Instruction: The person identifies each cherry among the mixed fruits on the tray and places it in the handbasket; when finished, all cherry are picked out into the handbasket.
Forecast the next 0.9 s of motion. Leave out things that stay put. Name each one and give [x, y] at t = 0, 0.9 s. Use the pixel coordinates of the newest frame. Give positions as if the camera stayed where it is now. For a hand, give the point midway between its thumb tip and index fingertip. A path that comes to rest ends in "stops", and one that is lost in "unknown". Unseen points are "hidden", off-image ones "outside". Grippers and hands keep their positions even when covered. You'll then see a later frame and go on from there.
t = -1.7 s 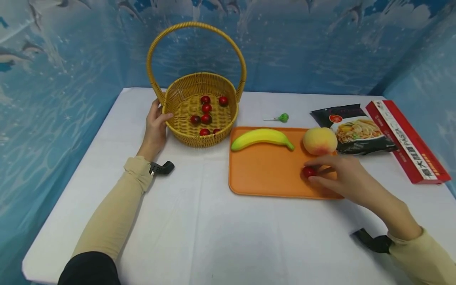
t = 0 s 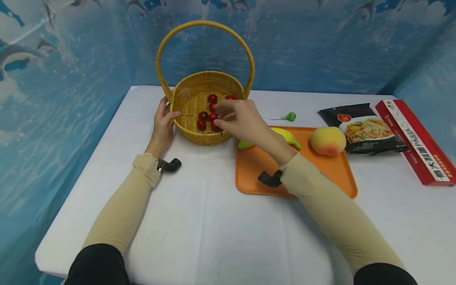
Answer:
right hand: [221, 116] [326, 131]

